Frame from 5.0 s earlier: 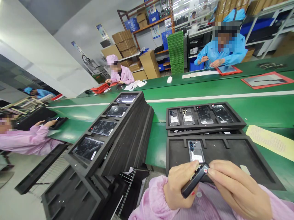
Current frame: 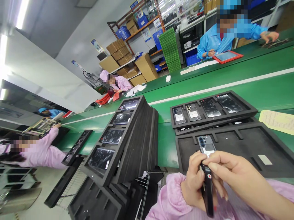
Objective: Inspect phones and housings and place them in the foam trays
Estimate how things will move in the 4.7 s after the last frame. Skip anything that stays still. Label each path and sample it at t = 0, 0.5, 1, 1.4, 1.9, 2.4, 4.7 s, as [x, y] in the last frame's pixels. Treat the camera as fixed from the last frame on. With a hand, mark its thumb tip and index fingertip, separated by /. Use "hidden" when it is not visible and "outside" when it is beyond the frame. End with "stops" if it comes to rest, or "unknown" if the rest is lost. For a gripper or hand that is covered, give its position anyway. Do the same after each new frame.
black smartphone: [208, 189] [205, 183] [211, 186] [203, 175] [205, 183] [207, 184] [212, 166]
right hand: [203, 163]/[204, 173] [213, 166]/[204, 173] [208, 170]/[210, 174] [211, 171]/[215, 186] [212, 177]/[216, 192] [217, 193]/[225, 203] [259, 182]/[253, 176]

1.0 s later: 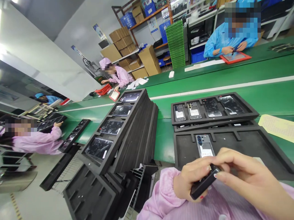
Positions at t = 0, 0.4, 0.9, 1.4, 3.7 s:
black smartphone: [205, 182] [198, 171] [200, 179] [201, 180] [207, 164]
left hand: [211, 192]/[215, 162] [201, 190]/[205, 164] [198, 189]/[205, 173] [196, 193]/[210, 176] [200, 159]/[198, 148]
right hand: [209, 166]/[208, 171] [212, 168]/[213, 183] [212, 174]/[214, 188] [216, 189]/[222, 199] [252, 182]/[246, 176]

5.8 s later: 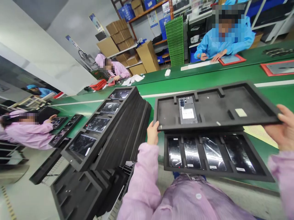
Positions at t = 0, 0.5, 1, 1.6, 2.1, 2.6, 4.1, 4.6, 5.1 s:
black foam tray: [212, 109] [202, 109] stops
black smartphone: [240, 154] [236, 149] [240, 149] [196, 165] [190, 169] [189, 171] [194, 178] [189, 178] [185, 183]
left hand: [158, 121]/[158, 120] [172, 143]/[171, 141] [186, 153]/[184, 150] [190, 149]/[195, 152] [190, 152]/[194, 158] [193, 157]/[200, 164] [192, 160]/[201, 165] [193, 164]/[203, 170] [198, 168]/[206, 177]
right hand: [266, 106]/[272, 102] [235, 147]/[239, 146] [238, 148]/[237, 147] [198, 171]/[191, 151] [194, 182]/[190, 156] [197, 156]/[196, 145] [201, 148]/[194, 141] [199, 154]/[201, 163] [198, 154]/[195, 161]

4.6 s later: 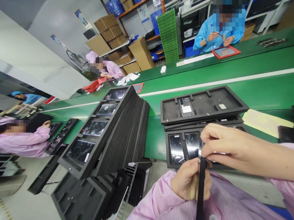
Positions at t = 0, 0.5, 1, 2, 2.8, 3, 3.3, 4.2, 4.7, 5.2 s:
black smartphone: [202, 180] [197, 187] [203, 176] [203, 181] [197, 173] [197, 174] [198, 176] [194, 178] [197, 179] [198, 179]
left hand: [199, 162]/[210, 167] [204, 166]/[214, 174] [197, 160]/[204, 162] [202, 164]/[206, 167] [195, 160]/[201, 161] [194, 162]/[200, 161] [194, 162]/[200, 161] [194, 162]/[204, 164] [196, 165]/[206, 168] [198, 166]/[207, 168]
right hand: [207, 152]/[209, 161] [205, 152]/[203, 159] [212, 155]/[204, 159] [214, 157]/[222, 165] [198, 157]/[190, 133] [198, 155]/[189, 134] [197, 156]/[188, 138] [215, 195]/[225, 199] [222, 211]/[226, 207] [226, 203]/[219, 201]

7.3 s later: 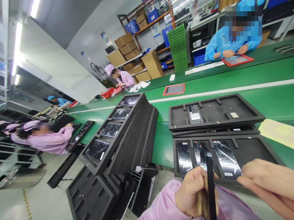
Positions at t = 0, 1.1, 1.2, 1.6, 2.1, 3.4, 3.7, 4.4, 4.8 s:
black smartphone: [210, 186] [198, 162] [201, 163] [208, 171] [210, 171] [238, 174] [224, 155] outside [290, 150]
left hand: [200, 175]/[214, 177] [199, 159]/[205, 162] [201, 159]/[207, 165] [208, 168]/[214, 165] [208, 169]/[213, 172] [221, 168]/[223, 174] [208, 153]/[204, 152] [195, 160]/[191, 160] [193, 163]/[190, 163]

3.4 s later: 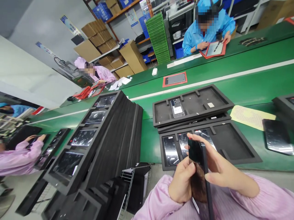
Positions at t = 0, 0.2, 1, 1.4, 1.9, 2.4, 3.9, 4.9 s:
black smartphone: [200, 178] [196, 151] [256, 128] [251, 132] stops
black smartphone: [205, 138] [205, 138] [205, 138] [207, 144] [195, 149] [146, 182] hidden hidden
left hand: [196, 163]/[199, 166] [187, 147]/[185, 146] [178, 154]/[175, 154] [176, 157]/[174, 158] [187, 153]/[181, 146] [180, 160]/[187, 165] [182, 168]/[188, 159] [183, 173]/[189, 168]
right hand: [199, 172]/[189, 136] [195, 163]/[193, 136] [249, 131]/[255, 128] [206, 145]/[209, 140] [199, 145]/[200, 143] [186, 178]/[184, 168] [196, 152]/[190, 140] [192, 155]/[189, 143]

